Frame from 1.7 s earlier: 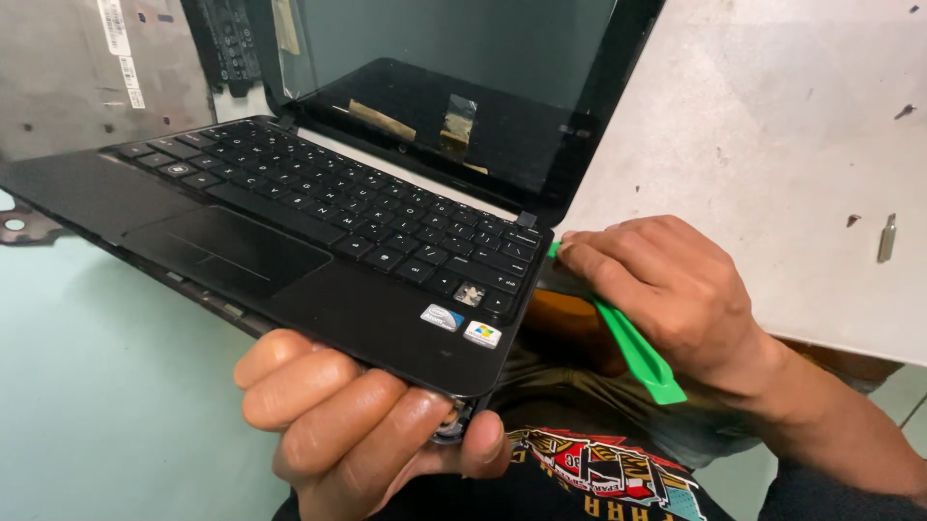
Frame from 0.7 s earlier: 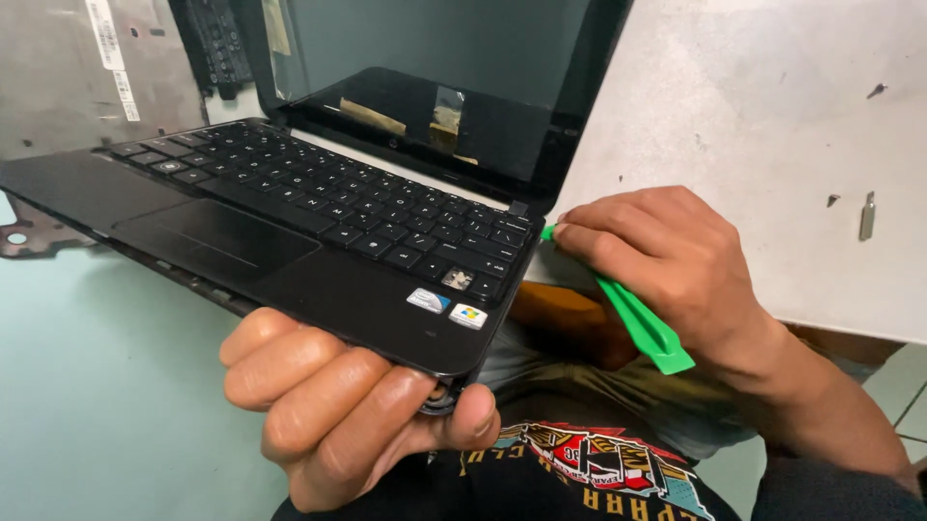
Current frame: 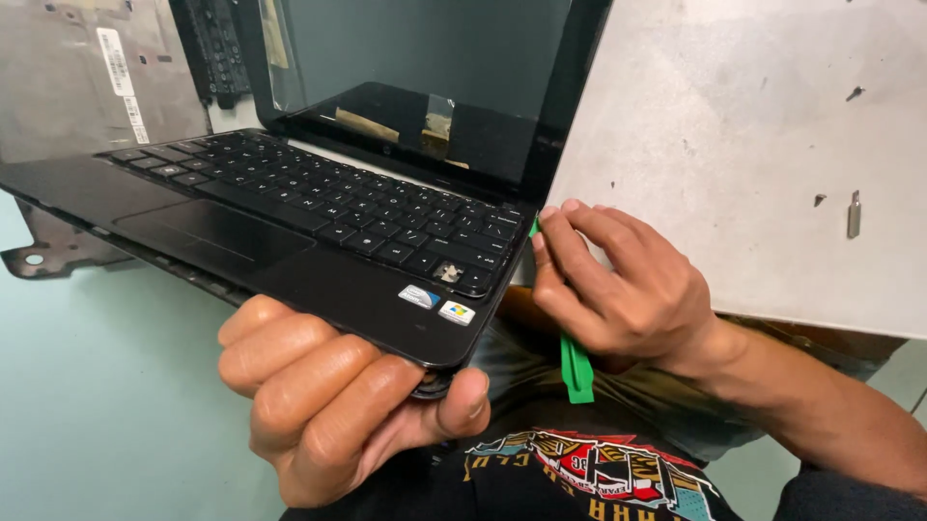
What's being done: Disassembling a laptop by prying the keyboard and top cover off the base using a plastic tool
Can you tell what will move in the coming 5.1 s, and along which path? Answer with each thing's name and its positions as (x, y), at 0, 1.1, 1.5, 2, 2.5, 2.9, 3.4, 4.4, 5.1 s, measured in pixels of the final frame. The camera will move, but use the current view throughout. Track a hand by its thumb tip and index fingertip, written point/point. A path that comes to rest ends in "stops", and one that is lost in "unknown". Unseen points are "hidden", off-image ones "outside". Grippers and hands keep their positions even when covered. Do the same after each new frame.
black laptop: (333, 195) (314, 211) (319, 204) (359, 216) (367, 166) (333, 173) (379, 156) (383, 142) (376, 112)
green plastic pry tool: (565, 318) (616, 286) (619, 158) (613, 251) (601, 320) (597, 304) (585, 305) (603, 284) (599, 266)
left hand: (477, 391)/(407, 367) (514, 389)/(438, 363) (543, 289)/(454, 258) (552, 328)/(443, 319) (542, 357)/(449, 367) (514, 355)/(429, 363) (537, 352)/(444, 361) (511, 356)/(428, 358) (511, 338)/(428, 353)
right hand: (537, 233)/(556, 260) (578, 261)/(566, 236) (573, 188)/(569, 166) (594, 236)/(563, 210) (581, 254)/(576, 267) (571, 266)/(556, 239) (567, 233)/(566, 251) (581, 227)/(568, 234) (578, 216)/(563, 222)

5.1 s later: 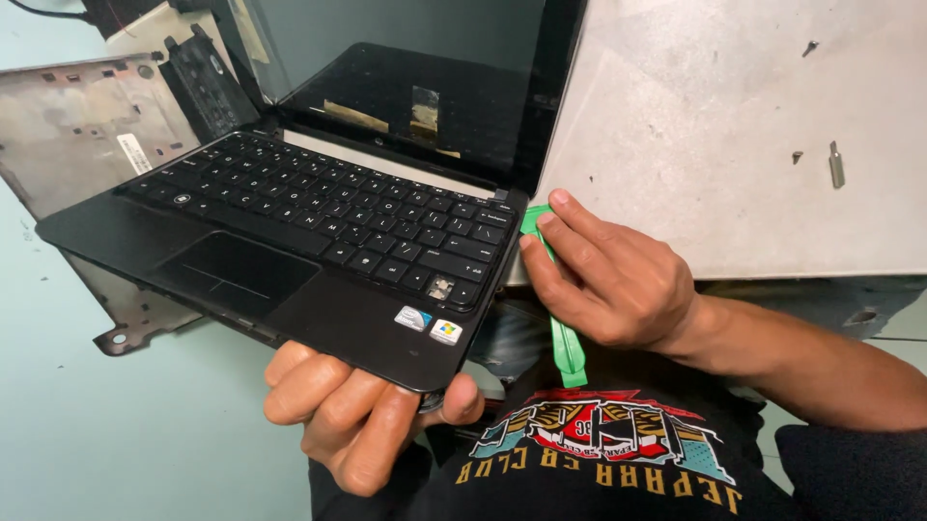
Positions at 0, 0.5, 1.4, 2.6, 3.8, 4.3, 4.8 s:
black laptop: (333, 200) (302, 215) (309, 249) (307, 171) (340, 196) (357, 204) (387, 194)
green plastic pry tool: (555, 301) (552, 310) (710, 151) (643, 200) stops
left hand: (467, 390)/(401, 404) (459, 398)/(399, 407) (501, 387)/(416, 425) (443, 380)/(415, 399) (446, 403)/(462, 384) (452, 388)/(467, 380) (493, 462)/(534, 408)
right hand: (542, 242)/(528, 249) (537, 245)/(522, 250) (642, 232)/(667, 172) (512, 249)/(492, 236) (562, 239)/(539, 207) (573, 236)/(547, 225) (565, 257)/(521, 211)

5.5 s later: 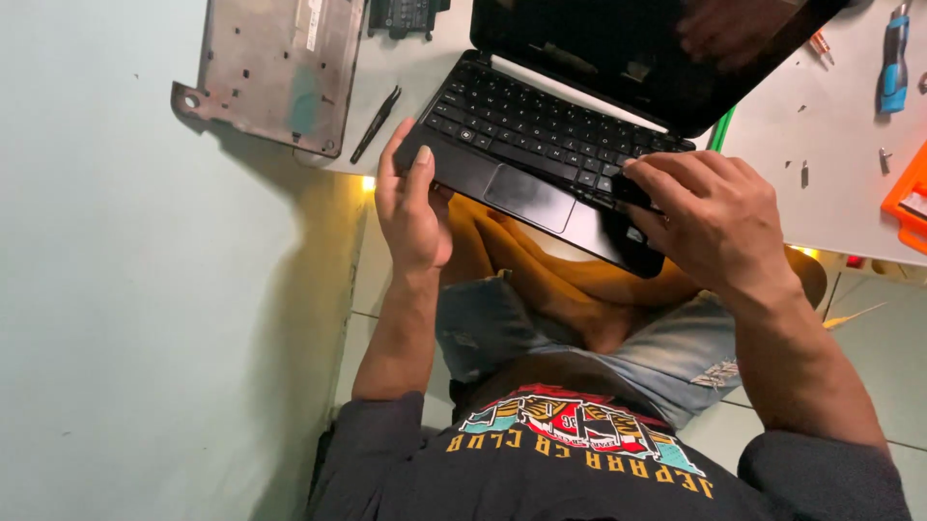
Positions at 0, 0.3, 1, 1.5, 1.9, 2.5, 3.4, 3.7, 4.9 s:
black laptop: (565, 119) (558, 136) (565, 139) (561, 140) (563, 143) (554, 152) (570, 142) (571, 134) (574, 108)
left hand: (425, 157)/(415, 125) (428, 205)/(410, 175) (468, 198)/(440, 185) (482, 195)/(459, 198) (476, 207)/(456, 197) (474, 223)/(431, 181) (564, 195)/(565, 156) (568, 189)/(554, 174) (637, 123)/(623, 112)
right hand: (626, 199)/(632, 168) (629, 206)/(632, 172) (602, 184)/(593, 184) (588, 181)/(573, 184) (581, 186)/(574, 183) (589, 174)/(590, 161) (588, 190)/(595, 189) (667, 197)/(706, 161) (668, 207)/(691, 173)

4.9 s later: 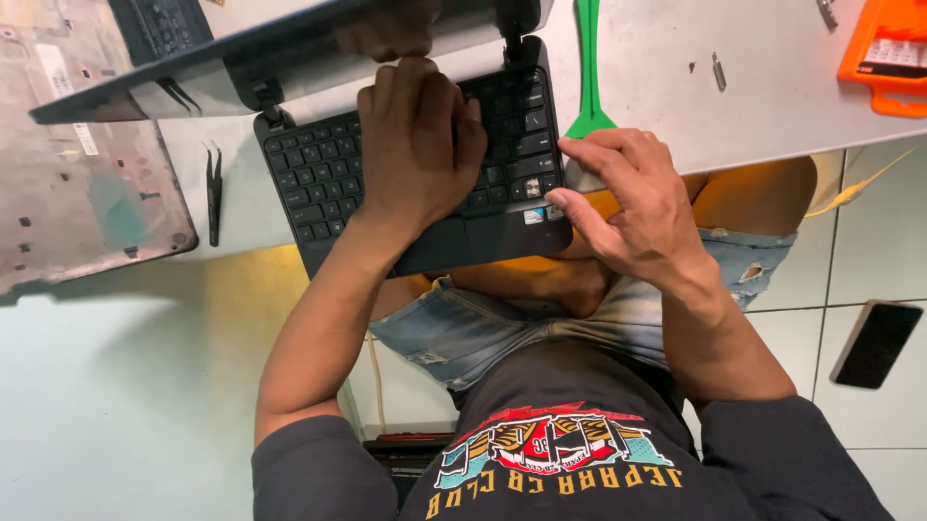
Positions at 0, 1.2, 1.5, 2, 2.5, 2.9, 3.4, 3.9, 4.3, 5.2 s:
black laptop: (391, 123) (412, 154) (411, 157) (411, 158) (406, 155) (411, 151) (423, 155) (428, 172) (429, 182) (422, 178)
left hand: (476, 108)/(453, 102) (503, 203)/(487, 187) (507, 195)/(451, 141) (522, 205)/(449, 129) (540, 245)/(468, 146) (524, 260)/(501, 178) (522, 258)/(503, 194) (524, 256)/(501, 230) (528, 264)/(493, 243) (512, 267)/(508, 247)
right hand: (555, 191)/(566, 144) (566, 191)/(573, 170) (563, 176)/(556, 168) (583, 163)/(563, 164) (548, 187)/(582, 186) (593, 205)/(597, 179) (548, 251)/(567, 195) (543, 242)/(562, 190) (550, 241)/(556, 191) (552, 233)/(548, 200)

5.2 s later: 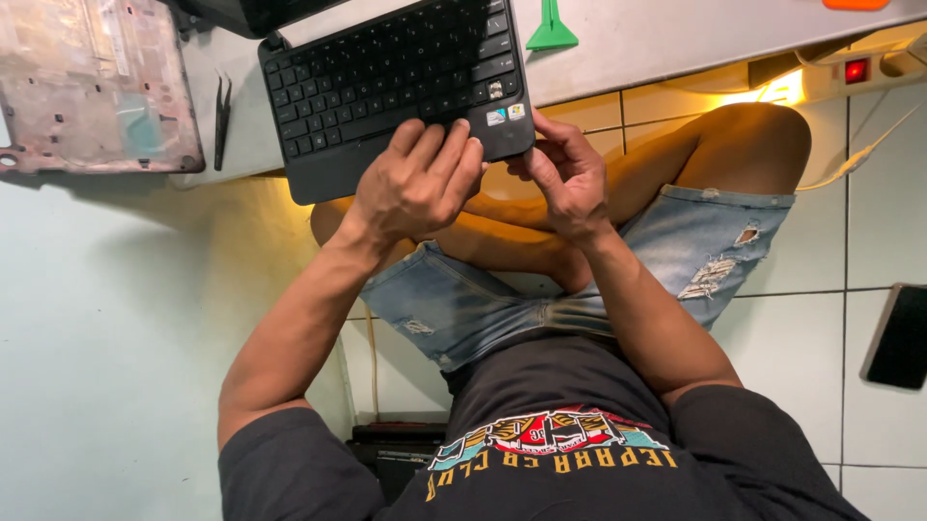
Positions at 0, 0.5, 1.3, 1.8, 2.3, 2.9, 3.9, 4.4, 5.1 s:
black laptop: (394, 75) (386, 60) (385, 60) (389, 58) (385, 51) (388, 56) (384, 58) stops
left hand: (475, 161)/(473, 142) (470, 149)/(469, 134) (473, 168)/(479, 148) (478, 161)/(480, 148) (498, 150)/(482, 116) (517, 103)/(509, 57) (500, 119)/(484, 48) (492, 42)/outside (473, 43)/(480, 21)
right hand: (527, 154)/(524, 122) (535, 135)/(546, 121) (545, 105)/(541, 81) (533, 106)/(526, 88) (525, 102)/(520, 96) (528, 104)/(514, 103) (519, 108)/(513, 108) (521, 114)/(518, 113) (519, 122)/(515, 114)

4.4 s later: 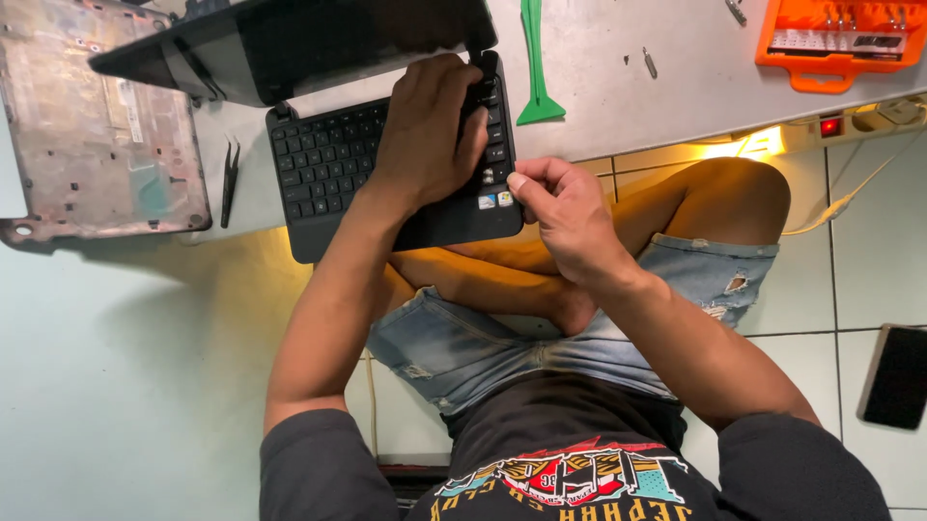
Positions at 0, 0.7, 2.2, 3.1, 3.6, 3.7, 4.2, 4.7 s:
black laptop: (374, 127) (377, 128) (335, 145) (347, 138) (366, 159) (366, 157) (366, 158) (398, 136)
left hand: (483, 116)/(477, 77) (466, 113)/(472, 96) (328, 246)/(333, 250) (409, 257)/(328, 244) (393, 230)/(360, 224) (393, 228)/(359, 224) (363, 219)/(334, 218) (382, 179)/(352, 158)
right hand: (512, 177)/(509, 175) (510, 184)/(507, 175) (457, 244)/(467, 214) (441, 223)/(431, 200) (439, 212)/(435, 195) (438, 211)/(433, 196) (433, 197)/(423, 182) (433, 184)/(424, 160)

